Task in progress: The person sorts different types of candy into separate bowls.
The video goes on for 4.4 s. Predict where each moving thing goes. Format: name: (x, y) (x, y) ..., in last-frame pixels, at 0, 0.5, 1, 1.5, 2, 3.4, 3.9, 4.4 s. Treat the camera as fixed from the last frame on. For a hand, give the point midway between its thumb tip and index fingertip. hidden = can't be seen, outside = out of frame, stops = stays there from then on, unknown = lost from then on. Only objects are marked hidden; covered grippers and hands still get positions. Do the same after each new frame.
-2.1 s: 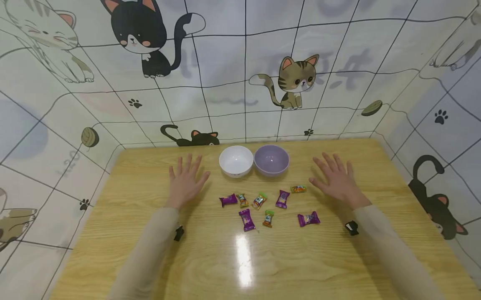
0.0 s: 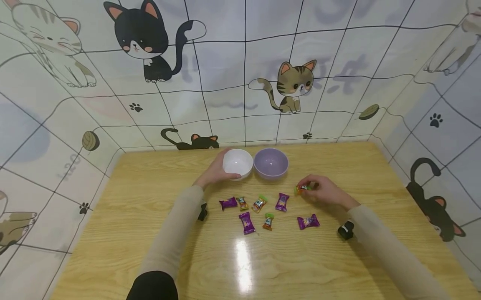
green and orange wrapped candy: (302, 188) (298, 177) (275, 171) (256, 166) (244, 161) (238, 170) stops
right hand: (304, 190) (299, 178) (276, 172) (257, 167) (244, 162) (263, 191) (274, 199) (280, 201)

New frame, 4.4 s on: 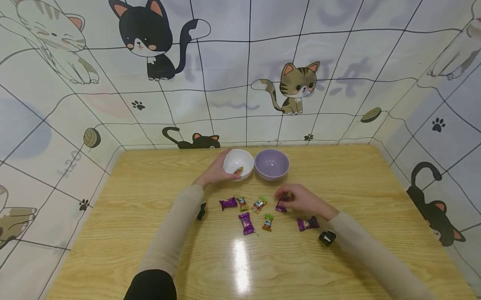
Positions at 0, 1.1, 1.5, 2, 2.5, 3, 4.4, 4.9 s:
green and orange wrapped candy: (268, 223) (268, 223) (267, 222) (266, 222) (264, 214) (260, 197) hidden (232, 166)
right hand: (280, 202) (270, 218) (267, 223) (266, 223) (264, 216) (260, 198) (243, 155) (251, 162)

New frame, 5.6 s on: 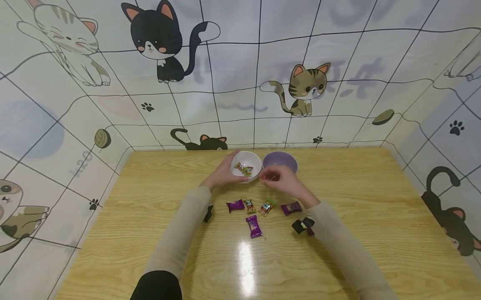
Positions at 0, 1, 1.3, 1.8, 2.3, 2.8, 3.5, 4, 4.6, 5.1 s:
green and orange wrapped candy: (266, 208) (266, 207) (266, 207) (267, 206) (267, 206) (267, 205) (265, 197) (262, 184) (255, 169) (243, 170)
right hand: (264, 181) (266, 203) (268, 205) (268, 208) (269, 209) (267, 208) (266, 199) (264, 185) (259, 170) (248, 158)

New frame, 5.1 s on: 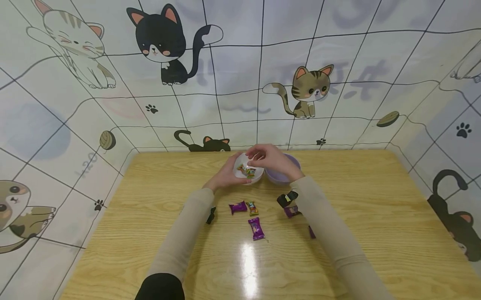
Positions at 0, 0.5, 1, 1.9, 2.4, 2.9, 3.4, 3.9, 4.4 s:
right hand: (251, 160) (257, 171) (258, 186) (256, 205) (253, 209) (253, 209) (254, 210) (255, 211) (258, 208)

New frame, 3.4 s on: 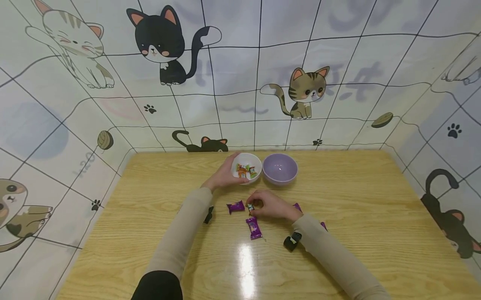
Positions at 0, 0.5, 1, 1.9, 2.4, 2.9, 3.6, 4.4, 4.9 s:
green and orange wrapped candy: (251, 208) (252, 209) (255, 205) (258, 183) (254, 168) (250, 171) stops
right hand: (251, 210) (252, 210) (256, 207) (260, 184) (256, 169) (257, 166) (273, 186) (305, 209) (305, 214)

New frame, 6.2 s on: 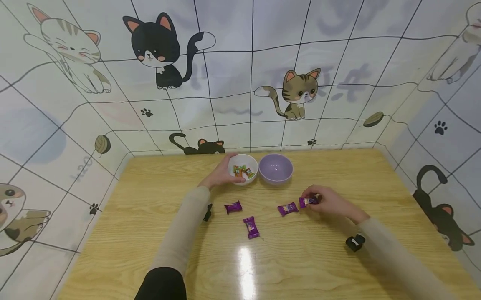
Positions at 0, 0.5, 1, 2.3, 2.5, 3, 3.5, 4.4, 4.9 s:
purple wrapped candy: (309, 201) (303, 184) (297, 172) (277, 163) (274, 171) stops
right hand: (308, 203) (302, 186) (295, 175) (276, 163) (277, 162) (284, 177) (289, 191) (289, 207) (288, 209)

